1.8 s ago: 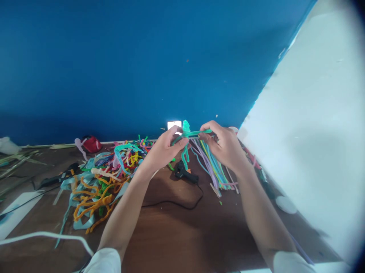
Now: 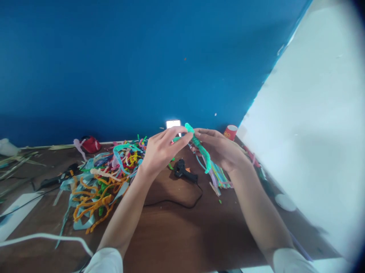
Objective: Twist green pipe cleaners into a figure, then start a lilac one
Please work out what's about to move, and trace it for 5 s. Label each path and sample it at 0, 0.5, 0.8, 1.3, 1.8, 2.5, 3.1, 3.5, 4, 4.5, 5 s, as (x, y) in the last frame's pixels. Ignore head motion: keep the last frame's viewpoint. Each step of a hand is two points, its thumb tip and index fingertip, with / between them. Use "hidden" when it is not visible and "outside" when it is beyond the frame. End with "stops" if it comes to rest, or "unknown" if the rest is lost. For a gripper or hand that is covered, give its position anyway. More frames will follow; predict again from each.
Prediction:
green pipe cleaner figure: (194, 139) (190, 139) (189, 133) (189, 136) (197, 128) (188, 136) (195, 131) (196, 137) (195, 138) (192, 134) (198, 135)
left hand: (181, 140)/(192, 137) (183, 138)/(186, 139) (184, 133)/(184, 138) (192, 137)/(184, 145) (184, 135)/(188, 129) (185, 137)/(184, 143) (189, 135)/(186, 133) (184, 141)/(191, 135) (186, 133)/(180, 144) (185, 132)/(181, 137) (183, 139)/(189, 137)
right hand: (195, 133)/(190, 133) (190, 139)/(190, 137) (189, 136)/(190, 132) (193, 144)/(184, 146) (199, 127)/(198, 121) (194, 139)/(186, 141) (194, 133)/(193, 128) (194, 134)/(195, 134) (192, 139)/(190, 138) (193, 138)/(190, 131) (193, 136)/(193, 136)

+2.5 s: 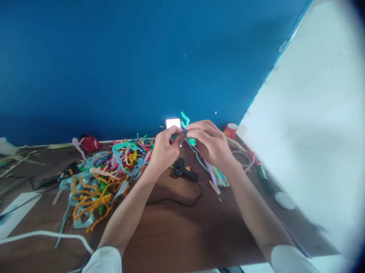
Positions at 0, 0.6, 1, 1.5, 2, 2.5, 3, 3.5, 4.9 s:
green pipe cleaner figure: (188, 134) (195, 129) (196, 136) (195, 136) (192, 132) (198, 133) (188, 139) (197, 133) (190, 150)
left hand: (185, 136)/(184, 142) (189, 133)/(186, 131) (184, 139)/(191, 134) (186, 132)/(180, 143) (185, 130)/(181, 135) (183, 137)/(189, 135) (185, 137)/(182, 143) (187, 131)/(185, 131) (184, 140)/(182, 148)
right hand: (194, 138)/(186, 140) (194, 131)/(193, 126) (195, 132)/(195, 133) (193, 137)/(190, 136) (193, 136)/(190, 129) (193, 135)/(193, 134) (192, 138)/(186, 138) (194, 133)/(190, 132) (201, 125)/(190, 126)

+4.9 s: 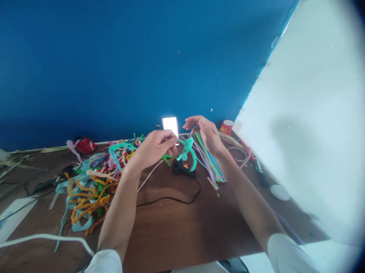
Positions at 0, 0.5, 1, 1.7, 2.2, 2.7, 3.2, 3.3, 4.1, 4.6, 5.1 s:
green pipe cleaner figure: (187, 148) (185, 189) (186, 193) (183, 191) (179, 191) (172, 140) (182, 135) (185, 135) (196, 135) (194, 136) (193, 148)
left hand: (181, 138)/(179, 147) (191, 169)/(175, 178) (196, 184)/(180, 184) (193, 179)/(175, 183) (192, 173)/(171, 179) (162, 125)/(158, 144) (174, 124)/(165, 138) (175, 126)/(165, 139) (173, 135)/(179, 133) (179, 136)/(178, 138) (184, 130)/(177, 143)
right hand: (197, 123)/(187, 124) (174, 117)/(177, 122) (176, 130)/(177, 123) (175, 127)/(177, 125) (176, 118)/(177, 122) (169, 144)/(161, 131) (178, 134)/(169, 131) (175, 132)/(170, 135) (187, 126)/(187, 144) (185, 134)/(186, 141) (185, 142)/(185, 143)

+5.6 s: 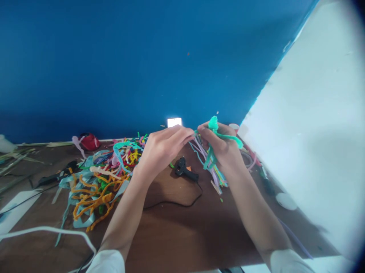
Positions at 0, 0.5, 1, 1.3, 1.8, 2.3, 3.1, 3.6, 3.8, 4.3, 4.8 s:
green pipe cleaner figure: (213, 133) (213, 135) (205, 150) (216, 152) (219, 135) (219, 140) (218, 139) (203, 160) (207, 161) (222, 138) (219, 148)
left hand: (191, 140)/(194, 136) (189, 137)/(194, 135) (194, 137)/(190, 147) (198, 140)/(193, 147) (190, 140)/(197, 137) (194, 136)/(188, 146) (192, 136)/(194, 136) (196, 139)/(187, 149) (200, 139)/(192, 150) (197, 139)/(197, 135) (192, 133)/(189, 141)
right hand: (200, 127)/(202, 138) (199, 129)/(203, 142) (198, 145)/(195, 148) (200, 147)/(196, 147) (203, 129)/(204, 140) (197, 137)/(196, 144) (199, 134)/(199, 144) (196, 144)/(192, 142) (198, 143)/(195, 142) (203, 129)/(201, 140) (196, 137)/(195, 144)

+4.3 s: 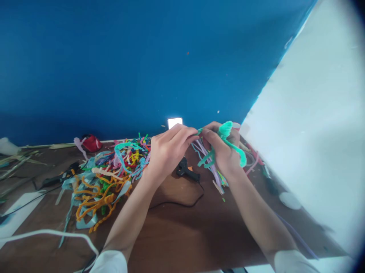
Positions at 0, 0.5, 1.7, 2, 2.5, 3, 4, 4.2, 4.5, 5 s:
green pipe cleaner figure: (223, 137) (219, 147) (219, 139) (219, 140) (206, 160) (218, 139) (211, 141) (216, 136) stops
left hand: (197, 139)/(197, 135) (192, 133)/(190, 141) (188, 135)/(190, 139) (191, 136)/(189, 144) (195, 134)/(186, 147) (192, 134)/(191, 137) (190, 135)/(189, 138) (191, 136)/(192, 137) (190, 138)/(192, 140) (194, 139)/(191, 147)
right hand: (204, 128)/(201, 140) (196, 137)/(195, 144) (194, 133)/(195, 140) (193, 137)/(195, 143) (194, 144)/(193, 147) (194, 134)/(196, 140) (193, 136)/(194, 142) (195, 133)/(196, 142) (196, 134)/(200, 141) (196, 139)/(198, 145)

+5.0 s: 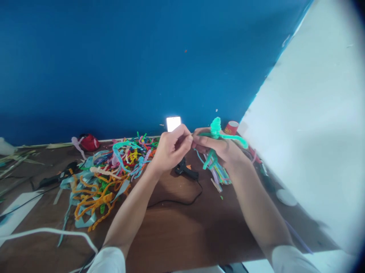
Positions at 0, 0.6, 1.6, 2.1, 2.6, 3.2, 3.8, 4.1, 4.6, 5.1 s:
green pipe cleaner figure: (216, 134) (196, 119) (180, 128) (181, 129) (177, 122) (169, 121) (176, 127) (174, 130) (172, 132) hidden
bunch of lilac pipe cleaners: (214, 174) (214, 174) (214, 174) (214, 174) (214, 174) (214, 174) (214, 174) (214, 174) (213, 162) (212, 148)
left hand: (192, 138)/(189, 146) (178, 126)/(177, 133) (184, 129)/(182, 130) (181, 129)/(179, 128) (184, 129)/(178, 123) (172, 126)/(173, 121) (179, 135)/(177, 124) (176, 139)/(174, 123) (171, 141)/(171, 125) (149, 135)/(143, 134)
right hand: (194, 137)/(196, 144) (191, 136)/(193, 137) (187, 137)/(194, 141) (189, 139)/(188, 139) (184, 136)/(184, 138) (199, 123)/(198, 133) (199, 142)/(200, 141) (200, 150)/(199, 145) unknown

